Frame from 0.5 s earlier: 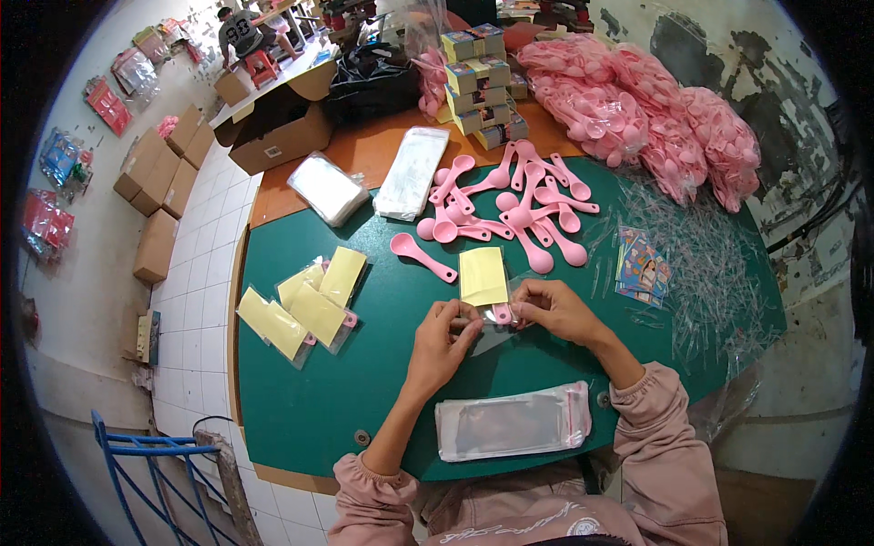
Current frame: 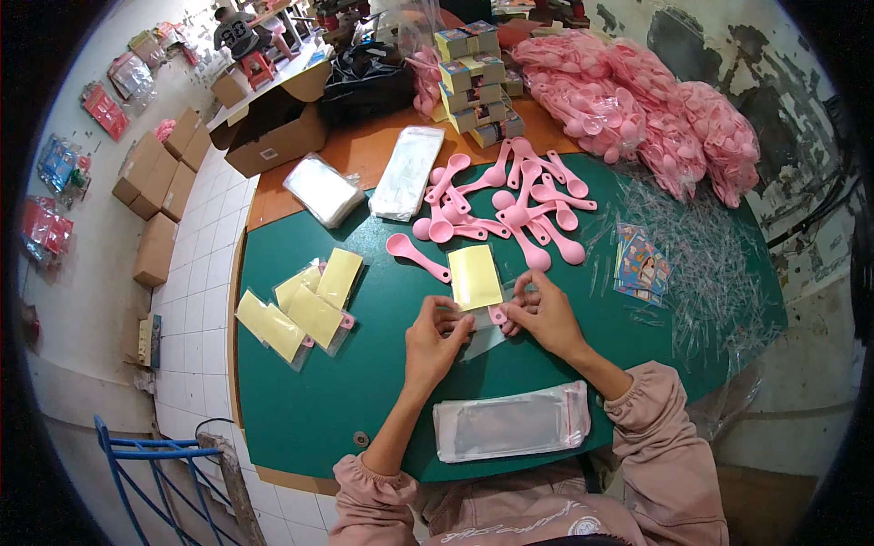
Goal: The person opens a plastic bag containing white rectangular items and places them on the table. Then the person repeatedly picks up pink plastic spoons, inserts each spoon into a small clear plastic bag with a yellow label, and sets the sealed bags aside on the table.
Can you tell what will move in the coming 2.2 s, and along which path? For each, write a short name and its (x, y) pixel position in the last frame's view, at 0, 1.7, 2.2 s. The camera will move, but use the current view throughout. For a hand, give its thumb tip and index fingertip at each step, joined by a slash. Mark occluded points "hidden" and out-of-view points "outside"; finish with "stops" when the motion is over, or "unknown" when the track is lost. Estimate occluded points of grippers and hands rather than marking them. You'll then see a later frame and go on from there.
clear bag with yellow label and pink spoon: (477, 284) (329, 293) (329, 293)
pink plastic spoon: (415, 255) (528, 250) (523, 283)
left hand: (467, 314)/(458, 317) (475, 302)/(473, 300) (481, 304)/(479, 283)
right hand: (504, 305)/(512, 300) (555, 235)/(558, 222) (549, 245)/(559, 241)

